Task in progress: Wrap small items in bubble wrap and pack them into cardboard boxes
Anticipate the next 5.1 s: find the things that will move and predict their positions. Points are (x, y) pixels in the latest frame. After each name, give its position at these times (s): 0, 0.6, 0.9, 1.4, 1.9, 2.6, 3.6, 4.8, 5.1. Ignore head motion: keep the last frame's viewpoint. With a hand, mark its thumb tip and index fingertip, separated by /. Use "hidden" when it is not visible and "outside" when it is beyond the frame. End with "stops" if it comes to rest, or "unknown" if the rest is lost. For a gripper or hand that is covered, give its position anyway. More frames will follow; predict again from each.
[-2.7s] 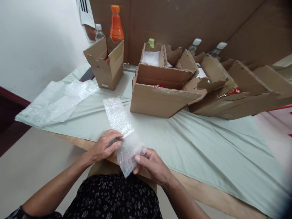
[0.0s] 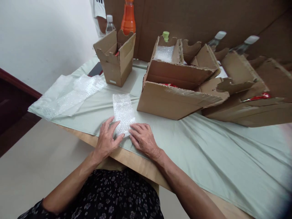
small bubble wrap strip: (124, 116) (126, 118) (127, 120) (127, 119) (125, 122) (125, 120) (126, 122) (126, 129) (128, 132)
left hand: (121, 132)/(120, 122) (118, 136)/(120, 135) (119, 133)/(118, 137) (120, 132)/(118, 130) (120, 138)/(122, 132) (119, 132)/(122, 131) (120, 133)/(122, 126) (124, 131)/(122, 119) (129, 136)/(122, 119)
right hand: (131, 135)/(127, 133) (131, 136)/(129, 133) (134, 133)/(131, 127) (130, 136)/(129, 131) (131, 134)/(129, 132) (133, 133)/(131, 128) (134, 132)/(132, 125) (131, 137)/(131, 140) (140, 134)/(136, 122)

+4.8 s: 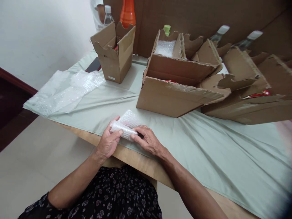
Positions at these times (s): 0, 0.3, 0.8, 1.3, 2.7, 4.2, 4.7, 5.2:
small bubble wrap strip: (125, 127) (127, 129) (134, 131) (149, 129) (189, 91) stops
left hand: (123, 128)/(121, 116) (128, 133)/(121, 116) (139, 136)/(126, 114) (144, 136)/(150, 125) (151, 97)/(138, 72) unknown
right hand: (131, 135)/(131, 137) (139, 131)/(136, 119) (134, 136)/(132, 129) (151, 133)/(151, 127) (245, 70)/(243, 72) (181, 129)/(180, 120) (181, 128)/(181, 120) (181, 107)/(186, 103)

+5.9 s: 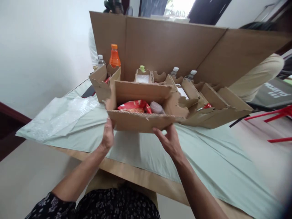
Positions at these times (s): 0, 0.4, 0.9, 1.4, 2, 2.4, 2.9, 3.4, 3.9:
small bubble wrap strip: (156, 108) (153, 121) (137, 114) (132, 114) (126, 108) hidden hidden hidden hidden
cardboard box with red snack packets: (142, 111) (140, 120) (126, 110) (128, 107) (122, 102) (123, 92) (123, 89) (123, 83) (123, 83)
left hand: (106, 119)/(113, 110) (107, 117)/(114, 112) (110, 113)/(105, 107) (116, 114)/(115, 105) (105, 109)/(112, 105) (116, 113)/(108, 106) (115, 114)/(109, 108) (107, 110)/(104, 108) (88, 108)/(91, 107)
right hand: (152, 127)/(157, 124) (147, 141)/(152, 134) (143, 125)/(147, 114) (132, 129)/(134, 119) (124, 121)/(129, 115) (123, 107)/(128, 105) (117, 109)/(117, 101) (110, 95)/(108, 86) (107, 88)/(104, 88)

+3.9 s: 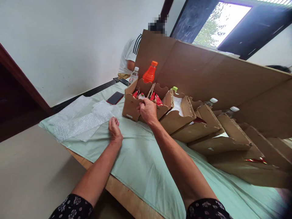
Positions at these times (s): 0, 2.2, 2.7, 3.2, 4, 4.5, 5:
cardboard box with red and pink packets: (137, 100) (182, 162) (175, 158) (183, 165) (193, 140) (189, 141) (189, 141)
left hand: (112, 117)/(115, 117) (150, 155)/(149, 142) (151, 168)/(144, 152) (156, 170)/(154, 161) (158, 160)/(150, 136) (112, 132)/(115, 126) (96, 121)/(98, 122)
right hand: (140, 103)/(136, 102) (186, 190)/(185, 185) (190, 189)/(186, 182) (189, 190)/(188, 186) (184, 178)/(189, 165) (180, 178)/(178, 170) (179, 177)/(176, 171)

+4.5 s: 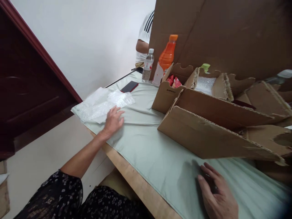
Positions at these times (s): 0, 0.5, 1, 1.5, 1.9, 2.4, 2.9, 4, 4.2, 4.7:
large bubble wrap sheet: (104, 106) (101, 106) (123, 127) (145, 172) (158, 171) (166, 176) (172, 179) (172, 175) (170, 175) (167, 170)
left hand: (122, 118)/(126, 113) (110, 108)/(111, 109) (126, 126)/(127, 128) (149, 181)/(149, 186) (154, 184)/(152, 187) (159, 156)/(156, 156) (179, 147)/(181, 147) (143, 141)/(146, 128) (158, 161)/(168, 153) (150, 157)/(150, 140)
right hand: (199, 175)/(199, 167) (197, 173)/(195, 167) (193, 183)/(194, 170) (174, 189)/(164, 182) (171, 187)/(166, 186) (187, 211)/(182, 218) outside (232, 202)/(252, 193) (201, 188)/(213, 170) (201, 196)/(209, 179)

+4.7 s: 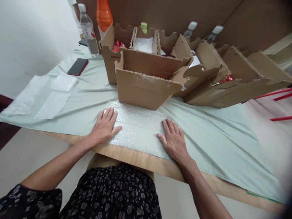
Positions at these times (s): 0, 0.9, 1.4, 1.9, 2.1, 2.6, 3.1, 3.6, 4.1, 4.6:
large bubble wrap sheet: (137, 129) (139, 130) (143, 124) (144, 126) (144, 126) (143, 127) (138, 151) (132, 150) (136, 130) (136, 128)
left hand: (120, 126)/(117, 112) (108, 131)/(110, 119) (110, 133)/(114, 123) (112, 120)/(111, 121) (112, 119)/(111, 118) (111, 120)/(108, 122) (119, 106)/(122, 107) (135, 123)/(140, 118) (121, 140)/(128, 127) (124, 137)/(126, 125)
right hand: (158, 133)/(162, 120) (183, 150)/(176, 140) (183, 141)/(179, 140) (180, 138)/(181, 142) (179, 136)/(182, 137) (175, 134)/(179, 137) (151, 184)/(154, 163) (131, 193)/(125, 181) (159, 146)/(145, 137) (142, 142)/(148, 127)

